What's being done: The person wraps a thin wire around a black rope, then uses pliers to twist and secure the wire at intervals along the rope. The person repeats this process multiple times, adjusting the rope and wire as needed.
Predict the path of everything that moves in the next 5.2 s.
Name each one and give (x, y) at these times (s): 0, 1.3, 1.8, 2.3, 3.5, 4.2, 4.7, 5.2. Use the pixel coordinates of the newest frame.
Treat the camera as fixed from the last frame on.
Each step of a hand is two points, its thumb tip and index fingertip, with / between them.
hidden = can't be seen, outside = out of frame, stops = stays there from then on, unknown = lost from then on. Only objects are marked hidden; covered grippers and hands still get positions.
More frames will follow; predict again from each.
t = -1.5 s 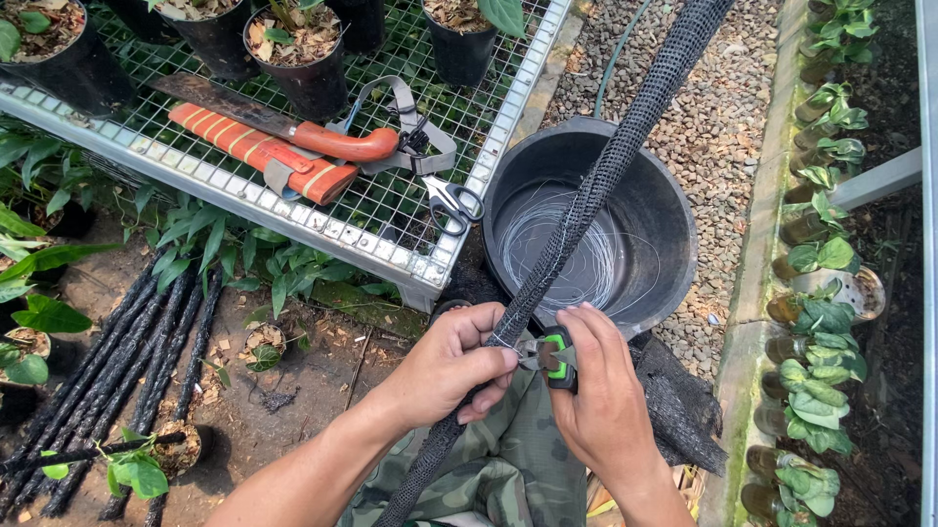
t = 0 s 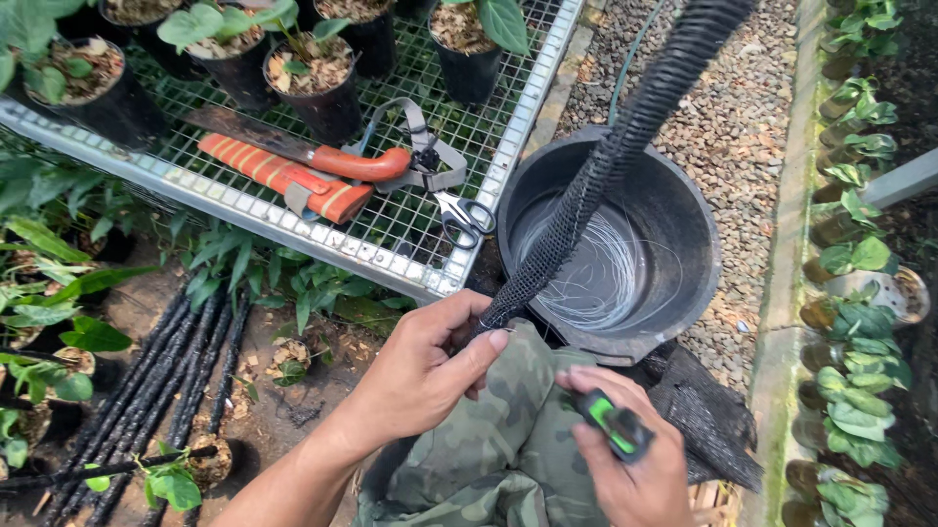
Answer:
black mesh-wrapped rope pole: (569, 222) (558, 247) (564, 249) (581, 252) (605, 301) (619, 293) (640, 342) (623, 301)
green and black pliers: (613, 425) (562, 374) (558, 375) (554, 385) (548, 417) (531, 434) (539, 477) (552, 452)
short thin wire tie: (491, 325) (501, 338) (500, 342) (498, 338) (497, 372) (504, 369) (517, 395) (516, 380)
left hand: (502, 340)/(501, 336) (504, 353)/(508, 340) (504, 356)/(506, 338) (496, 345)/(497, 333) (493, 373)/(493, 370) (503, 374)/(500, 372) (516, 398)/(515, 394) (514, 383)/(516, 391)
right hand: (578, 418)/(576, 376) (560, 392)/(574, 343) (554, 392)/(573, 342) (526, 398)/(548, 369) (538, 446)/(536, 406) (524, 463)/(542, 404) (549, 492)/(504, 486) (551, 473)/(533, 460)

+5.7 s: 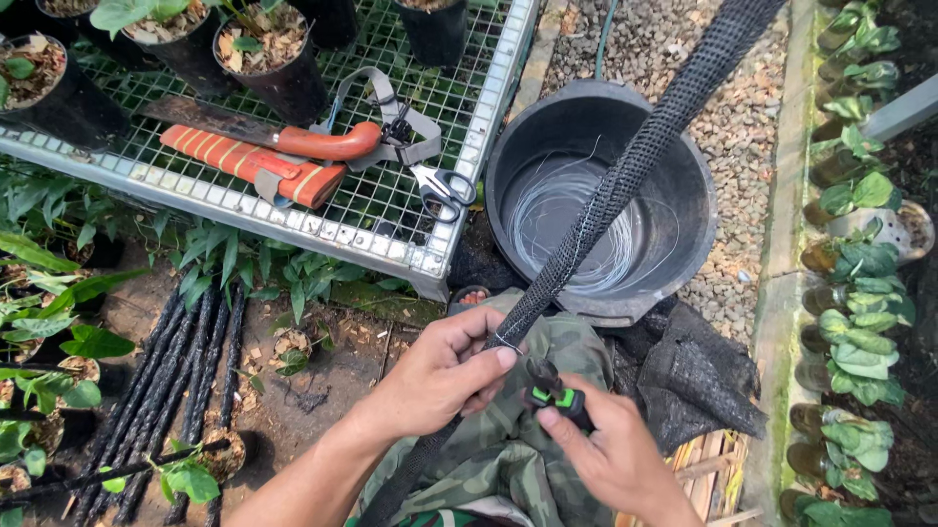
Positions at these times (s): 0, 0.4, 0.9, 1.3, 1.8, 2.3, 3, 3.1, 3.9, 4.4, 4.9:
black mesh-wrapped rope pole: (577, 244) (577, 245) (576, 248) (555, 245) (578, 255) (586, 256) (590, 258) (592, 259) (583, 255) (596, 259) (596, 261)
green and black pliers: (557, 398) (547, 394) (563, 383) (577, 355) (609, 325) (616, 321) (614, 323) (615, 324) (571, 376) (554, 404) (558, 395)
short thin wire tie: (506, 343) (513, 340) (512, 337) (519, 321) (561, 303) (569, 303) (575, 300) (577, 301) (556, 321) (551, 340) (545, 343)
left hand: (511, 354)/(516, 352) (512, 348)/(520, 351) (510, 348)/(526, 345) (517, 325)/(531, 327) (553, 303)/(568, 301) (560, 304)/(567, 302) (564, 301)/(573, 303) (568, 300)/(576, 303) (540, 313)/(571, 303) (544, 349)/(559, 331) (546, 356)/(553, 329)
right hand: (545, 414)/(542, 385) (539, 413)/(521, 394) (551, 399)/(546, 357) (572, 351)/(595, 303) (602, 315)/(646, 279) (607, 309)/(651, 274) (593, 310)/(620, 291) (590, 309)/(613, 296) (554, 394)/(537, 368) (550, 423)/(526, 376) (540, 409)/(555, 372)

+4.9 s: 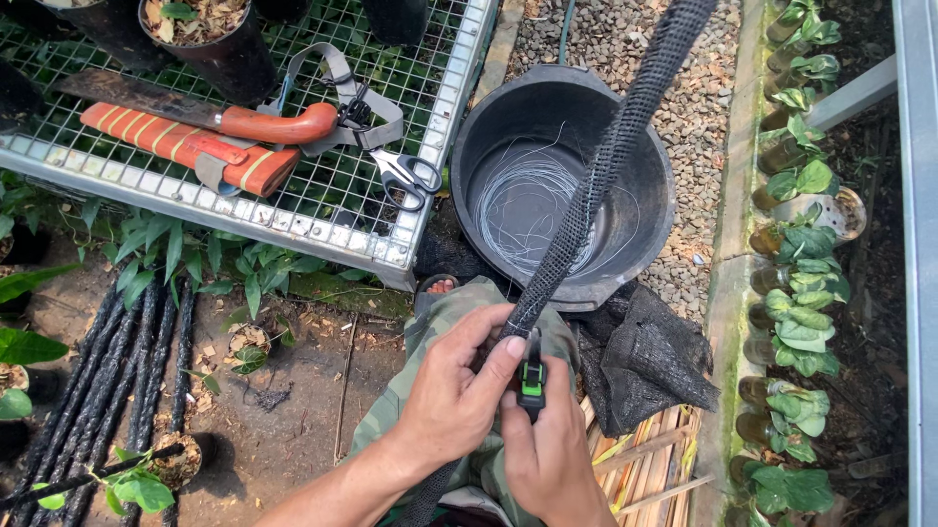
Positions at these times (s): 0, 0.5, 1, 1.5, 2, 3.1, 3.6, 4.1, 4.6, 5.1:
black mesh-wrapped rope pole: (564, 246) (532, 236) (531, 226) (518, 201) outside (167, 150) (280, 138) (237, 141) (232, 182) (290, 190)
green and black pliers: (531, 384) (546, 374) (555, 350) (557, 334) (356, 215) (378, 205) stops
short thin wire tie: (516, 331) (500, 305) (386, 298) (240, 290) (43, 279) hidden (394, 238) (350, 214) (301, 186) (245, 154)
left hand: (517, 345)/(523, 316) (486, 321)/(504, 289) (492, 328)/(504, 290) (465, 321)/(471, 273) (107, 290)/(78, 265) (229, 203)/(311, 231) (309, 195)/(381, 211) (303, 219)/(371, 249) (283, 208)/(364, 254) (403, 250)/(415, 250)
right hand: (512, 398)/(526, 359) (522, 379)/(538, 339) (540, 366)/(582, 315) (523, 329)/(556, 279) (344, 233)/(361, 196) (457, 348)/(461, 328) (474, 342)/(487, 333) (456, 361)/(469, 363) (481, 355)/(491, 350) (512, 348)/(509, 313)

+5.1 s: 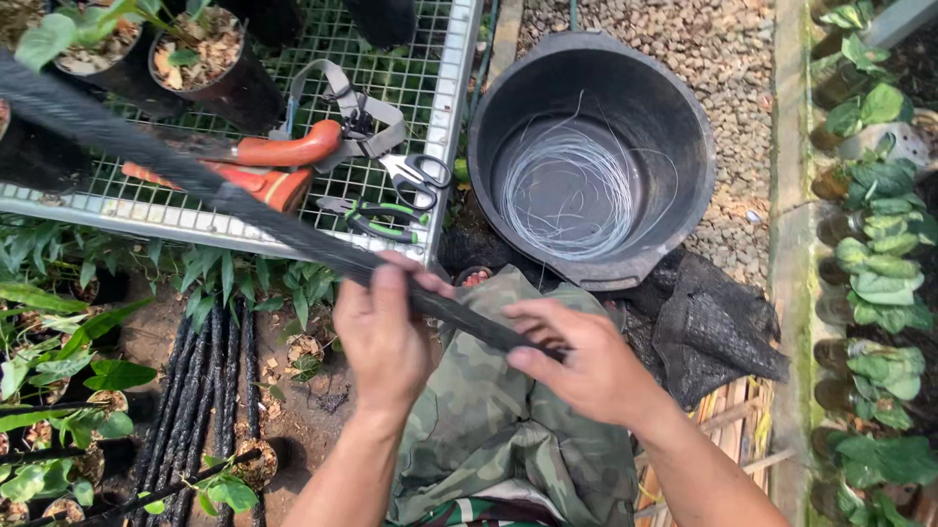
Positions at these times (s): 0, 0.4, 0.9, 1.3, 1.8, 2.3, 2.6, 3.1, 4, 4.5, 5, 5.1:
black mesh-wrapped rope pole: (271, 222) (266, 265) (242, 204) (243, 215) (240, 252) (250, 235) (241, 223) (315, 179) (743, 233) (820, 265) (627, 222) (635, 203)
short thin wire tie: (223, 195) (113, 233) (173, 156) (141, 170) (126, 224) (134, 192) (151, 178) (206, 60) (629, 203) (819, 267) (652, 160) (656, 136)
left hand: (389, 267)/(404, 265) (319, 268)/(340, 260) (318, 242)/(367, 255) (305, 235)/(352, 243) (314, 252)/(347, 251) (301, 246)/(348, 250) (305, 244)/(355, 247) (420, 295)/(464, 294) (553, 431)/(537, 452) (557, 403)/(536, 416) (566, 410)/(567, 413) (570, 407)/(571, 397)
right hand: (514, 356)/(511, 318) (520, 350)/(543, 321) (493, 346)/(508, 346) (491, 373)/(519, 331) (494, 329)/(507, 323) (490, 328)/(525, 328) (495, 333)/(522, 337) (490, 351)/(502, 347) (701, 324)/(628, 350) (691, 321)/(634, 372) (577, 408)/(550, 392) (571, 383)/(553, 383)

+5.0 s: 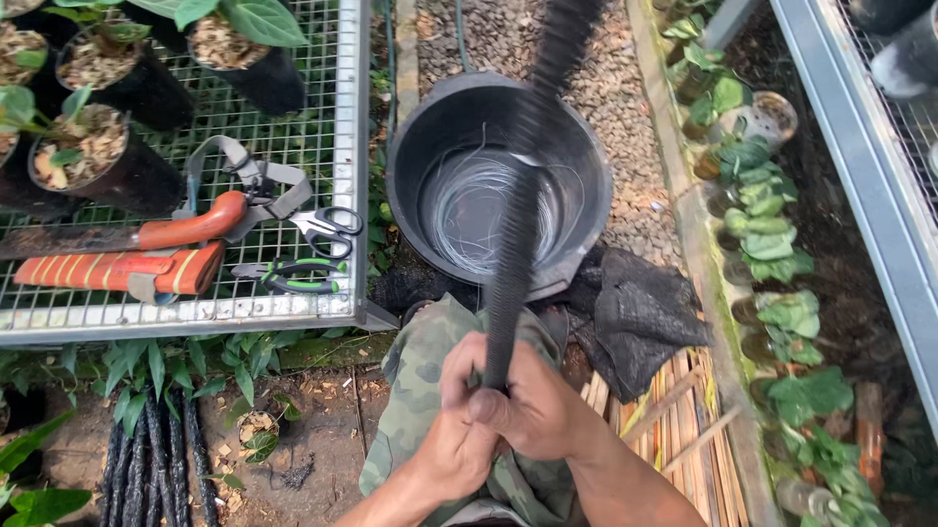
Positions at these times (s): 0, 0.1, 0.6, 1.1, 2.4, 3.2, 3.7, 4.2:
black mesh-wrapped rope pole: (520, 220) (520, 200) (255, 498) (365, 497) (269, 416) (261, 428) (266, 461) (319, 501)
short thin wire tie: (528, 160) (523, 138) hidden hidden hidden hidden hidden hidden
left hand: (510, 408)/(516, 411) (511, 404)/(514, 395) (440, 470)/(412, 442) (429, 445)/(423, 487) (356, 418)/(316, 406) (386, 446)/(362, 387) (449, 445)/(426, 432) (453, 436)/(448, 444)
right hand: (486, 402)/(473, 393) (477, 380)/(473, 384) (453, 469)/(467, 429) (482, 408)/(479, 385) (551, 387)/(565, 371) (491, 401)/(523, 389) (463, 444)/(495, 416) (456, 453)/(481, 424)

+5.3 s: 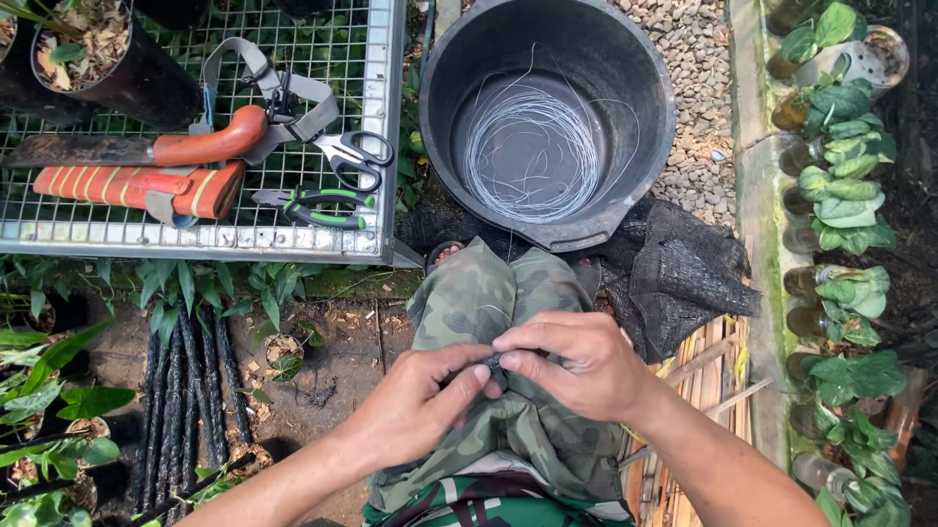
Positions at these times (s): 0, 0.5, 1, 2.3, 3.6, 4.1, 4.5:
black mesh-wrapped rope pole: (374, 461) (391, 476) (393, 456) (355, 453) (390, 439) (373, 427) (362, 401)
short thin wire tie: (498, 334) (519, 328) (512, 324) (493, 311) (558, 314) (539, 299) (528, 290)
left hand: (484, 373)/(498, 366) (480, 359)/(503, 368) (487, 363)/(499, 337) (445, 342)/(465, 334) (517, 349)/(533, 313) (500, 328)/(506, 293) (488, 325)/(493, 284)
right hand: (508, 362)/(502, 344) (528, 360)/(515, 337) (529, 355)/(532, 339) (515, 319)/(510, 300) (531, 341)/(528, 318) (523, 325)/(520, 307) (500, 323)/(507, 318)

